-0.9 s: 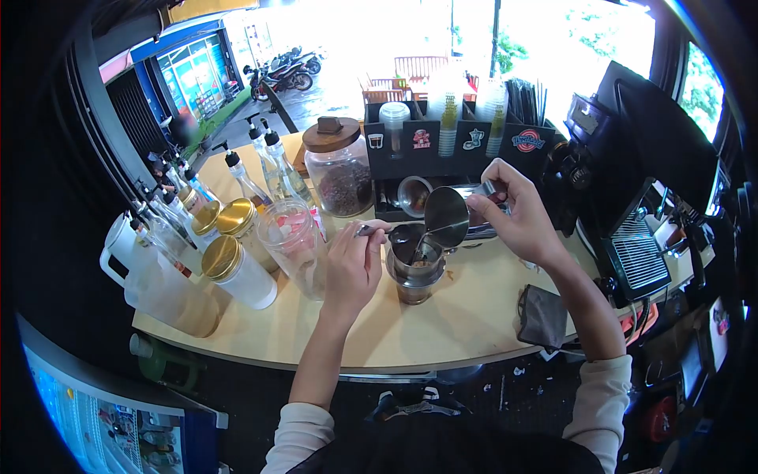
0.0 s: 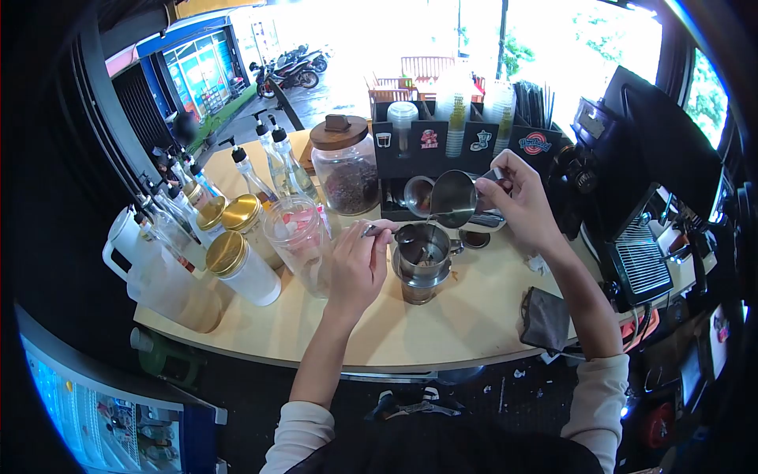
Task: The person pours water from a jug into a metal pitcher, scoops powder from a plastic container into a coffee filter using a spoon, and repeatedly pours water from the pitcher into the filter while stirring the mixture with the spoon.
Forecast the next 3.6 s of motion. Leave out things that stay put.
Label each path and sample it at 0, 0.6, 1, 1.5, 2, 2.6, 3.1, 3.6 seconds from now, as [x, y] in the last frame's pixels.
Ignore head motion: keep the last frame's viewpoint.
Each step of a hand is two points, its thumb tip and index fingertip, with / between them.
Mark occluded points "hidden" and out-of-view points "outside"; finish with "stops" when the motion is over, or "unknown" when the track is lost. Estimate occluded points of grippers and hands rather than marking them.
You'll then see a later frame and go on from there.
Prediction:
small metal pitcher: [454, 198] [508, 254] [499, 266] [515, 255] stops
metal spoon: [386, 232] [396, 236] [411, 242] [452, 256] [454, 255] [463, 252] [463, 237] [478, 214]
metal drip coffee filter: [422, 252] [422, 252] [422, 252] [422, 252] [424, 251] [431, 246] [427, 246] [416, 237]
left hand: [386, 233]/[390, 230] [389, 239]/[395, 235] [408, 246]/[414, 236] [450, 267]/[452, 252] [446, 270]/[406, 223] [436, 275]/[426, 217] [432, 277]/[427, 219] [426, 262]/[408, 205]
right hand: [478, 181]/[493, 182] [529, 239]/[537, 243] [522, 255]/[524, 256] [455, 270]/[449, 247] [458, 258]/[453, 247] [465, 255]/[460, 245] [469, 238]/[462, 243] [507, 211]/[498, 208]

